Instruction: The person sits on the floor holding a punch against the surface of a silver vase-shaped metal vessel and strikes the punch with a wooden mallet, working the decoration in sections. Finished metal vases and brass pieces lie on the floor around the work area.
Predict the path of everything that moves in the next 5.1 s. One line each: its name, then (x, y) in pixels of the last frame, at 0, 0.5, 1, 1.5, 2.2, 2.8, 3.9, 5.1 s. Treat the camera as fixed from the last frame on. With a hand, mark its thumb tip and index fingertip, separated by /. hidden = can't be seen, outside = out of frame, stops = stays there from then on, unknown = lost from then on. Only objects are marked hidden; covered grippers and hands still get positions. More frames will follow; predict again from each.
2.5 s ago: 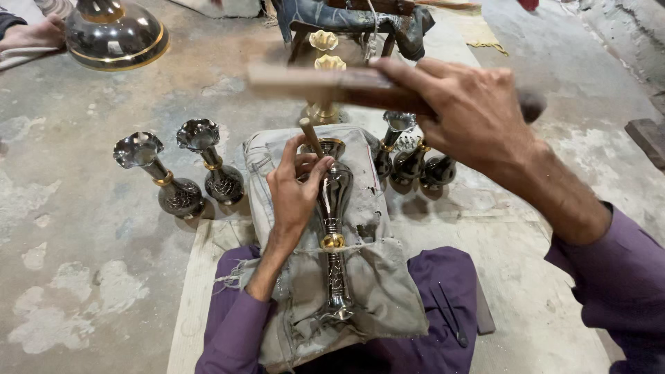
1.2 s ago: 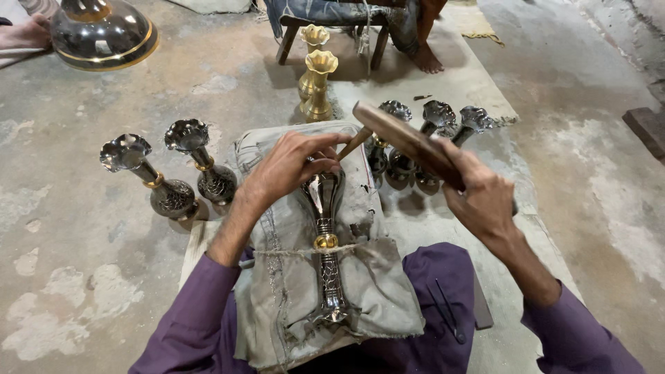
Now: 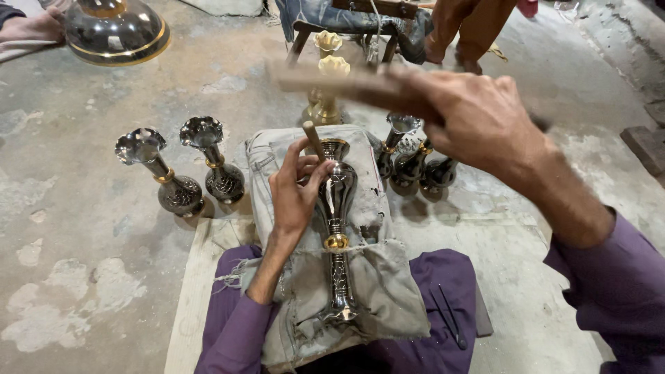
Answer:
long wooden mallet stick: (405, 97) (400, 91) (396, 90) (426, 120) (425, 177) (422, 161) (420, 117) (385, 170)
slim engraving punch: (317, 145) (308, 146) (310, 146) (335, 140) (358, 164) (353, 154) (327, 145) (290, 195)
left hand: (333, 158)/(315, 129) (326, 154)/(304, 128) (328, 154)/(307, 129) (342, 156)/(341, 117) (341, 181)/(362, 159) (340, 174)/(350, 145) (331, 163)/(327, 132) (311, 210)/(294, 191)
right hand: (431, 115)/(390, 68) (415, 97)/(371, 63) (395, 91)/(356, 69) (448, 135)/(428, 96) (438, 204)/(448, 163) (431, 186)/(432, 142) (431, 134)/(411, 100) (396, 217)/(397, 191)

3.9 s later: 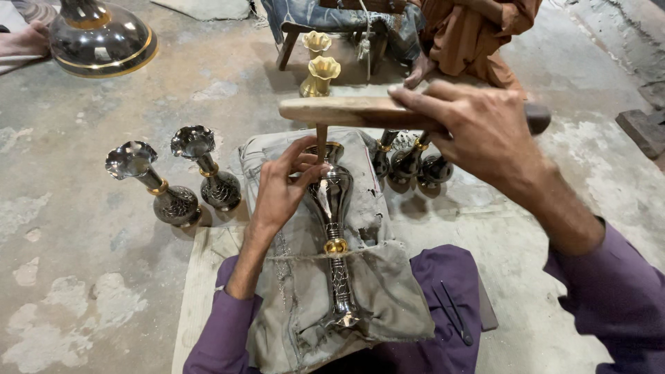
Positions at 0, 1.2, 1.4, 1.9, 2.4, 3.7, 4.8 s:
long wooden mallet stick: (414, 114) (381, 171) (342, 288) (351, 301) (420, 241) (420, 182) (422, 143)
slim engraving punch: (321, 148) (287, 200) (317, 243) (318, 241) (331, 150) (354, 167) (334, 158)
left hand: (327, 165)/(321, 134) (309, 214)/(290, 196) (337, 266)/(324, 239) (337, 258)/(323, 237) (328, 170)/(331, 135) (340, 186)/(354, 155) (333, 178)/(333, 149)
right hand: (426, 131)/(403, 98) (394, 217)/(394, 191) (364, 314)/(368, 277) (371, 322)/(366, 291) (369, 288)/(377, 278) (441, 211)/(448, 166) (444, 175)/(435, 126)

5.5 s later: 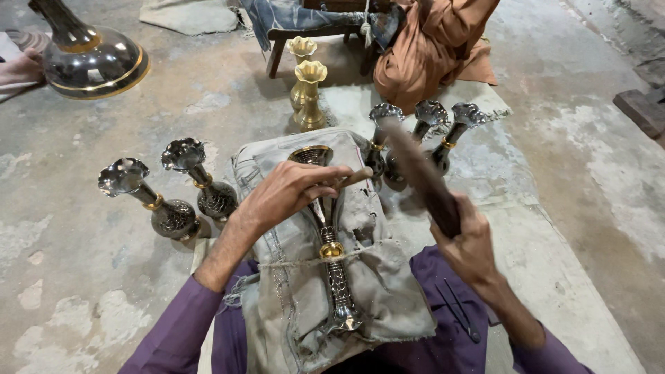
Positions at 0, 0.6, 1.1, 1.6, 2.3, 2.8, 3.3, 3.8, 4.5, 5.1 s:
long wooden mallet stick: (428, 187) (449, 198) (442, 218) (416, 211) (424, 193) (420, 148) (400, 125) (387, 122) (405, 146) (428, 177)
slim engraving punch: (351, 179) (354, 184) (359, 197) (356, 197) (342, 181) (325, 171) (302, 169) (293, 178) (320, 168) (326, 179)
left hand: (335, 195)/(348, 170) (337, 196)/(352, 171) (339, 198)/(365, 184) (331, 198)/(357, 186) (327, 196)/(341, 173) (319, 190)/(322, 158) (310, 184)/(300, 157) (306, 189)/(287, 167) (321, 189)/(317, 154) (327, 194)/(331, 169)
right hand: (434, 221)/(443, 197) (435, 224)/(448, 206) (425, 235)/(438, 217) (429, 234)/(439, 211) (446, 216)/(446, 186) (446, 174)/(433, 138) (417, 146)/(396, 103) (383, 127)/(349, 96) (426, 169)/(407, 127) (444, 191)/(436, 148)

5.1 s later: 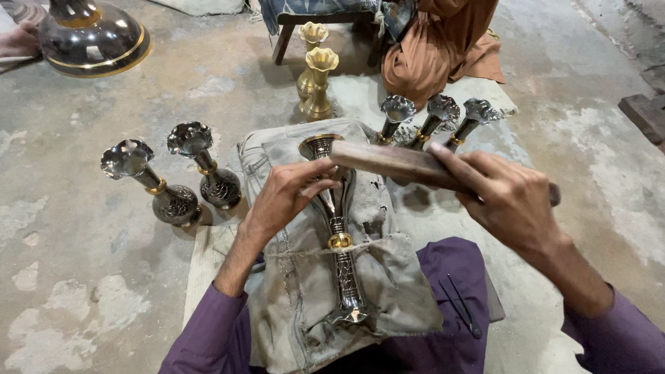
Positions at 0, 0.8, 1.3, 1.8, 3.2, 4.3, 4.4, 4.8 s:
long wooden mallet stick: (439, 172) (442, 174) (444, 184) (447, 173) (424, 119) (445, 152) (445, 145) (443, 154)
slim engraving punch: (335, 170) (347, 176) (354, 183) (348, 179) (307, 175) (325, 169) (325, 168) (331, 177)
left hand: (335, 186)/(340, 160) (335, 187)/(347, 163) (339, 195)/(355, 177) (335, 191)/(349, 169) (316, 185)/(305, 166) (327, 185)/(323, 154) (327, 184)/(321, 154) (326, 188)/(326, 163)
right hand: (453, 187)/(450, 143) (454, 192)/(455, 150) (453, 192)/(446, 168) (463, 179)/(454, 152) (402, 126)/(353, 106) (439, 165)/(407, 133) (445, 158)/(418, 124) (444, 159)/(422, 126)

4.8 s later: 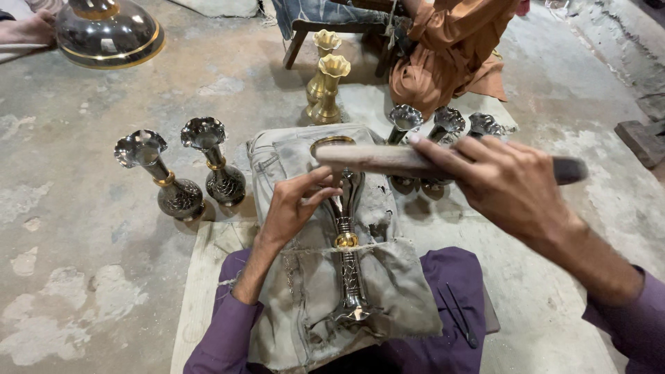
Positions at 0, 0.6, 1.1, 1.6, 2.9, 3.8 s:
long wooden mallet stick: (449, 163) (455, 180) (443, 189) (448, 182) (450, 170) (451, 182)
slim engraving punch: (337, 180) (325, 166) (346, 158) (350, 168) (344, 156) (353, 166)
left hand: (331, 191)/(333, 165) (328, 177)/(330, 153) (336, 177)/(343, 145) (339, 184)/(351, 154) (338, 174)/(342, 142) (341, 182)/(355, 153)
right hand: (449, 168)/(431, 134) (464, 199)/(455, 156) (450, 213)/(430, 166) (457, 199)/(458, 156) (457, 195)/(437, 141) (461, 200)/(459, 158)

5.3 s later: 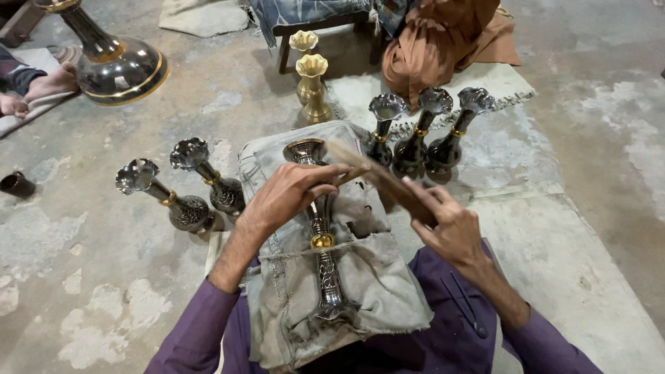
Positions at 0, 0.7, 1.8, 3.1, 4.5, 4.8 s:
long wooden mallet stick: (400, 194) (416, 171) (395, 154) (340, 335) (418, 201) (435, 194)
slim engraving punch: (349, 176) (337, 172) (324, 169) (308, 249) (356, 180) (357, 180)
left hand: (337, 193)/(348, 166) (332, 188)/(333, 162) (324, 186)/(321, 160) (324, 263)/(313, 242) (342, 191)/(359, 170) (341, 193)/(357, 171)
right hand: (411, 218)/(411, 178) (426, 192)/(427, 147) (410, 174)/(404, 126) (377, 329)/(359, 305) (428, 230)/(437, 208) (427, 228)/(438, 212)

